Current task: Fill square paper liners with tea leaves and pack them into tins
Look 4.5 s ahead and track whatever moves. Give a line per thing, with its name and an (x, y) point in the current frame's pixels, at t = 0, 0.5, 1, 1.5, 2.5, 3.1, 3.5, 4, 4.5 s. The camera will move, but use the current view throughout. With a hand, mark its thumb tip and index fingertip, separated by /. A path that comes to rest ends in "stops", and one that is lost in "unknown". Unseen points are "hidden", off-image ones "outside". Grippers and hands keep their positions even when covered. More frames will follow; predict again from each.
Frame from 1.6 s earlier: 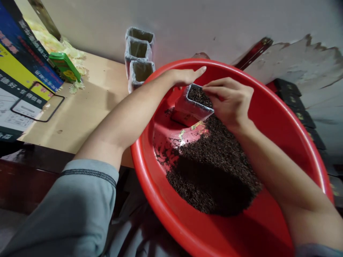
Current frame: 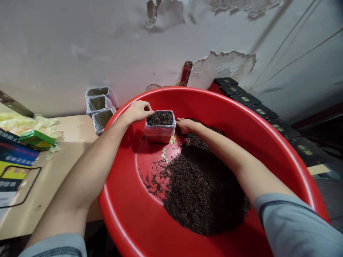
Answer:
left hand: (152, 113)/(151, 115) (153, 113)/(151, 115) (149, 109)/(148, 112) (148, 106)/(143, 115) (158, 118)/(161, 117) (159, 113)/(161, 113) (155, 113)/(161, 112) (154, 111)/(157, 113) (150, 110)/(151, 119)
right hand: (182, 132)/(175, 126) (189, 137)/(184, 138) (186, 114)/(182, 114) (158, 114)/(151, 118) (170, 111)/(165, 111) (164, 181)/(163, 181) (168, 160)/(166, 165) (163, 117)/(159, 115) (172, 116)/(173, 116)

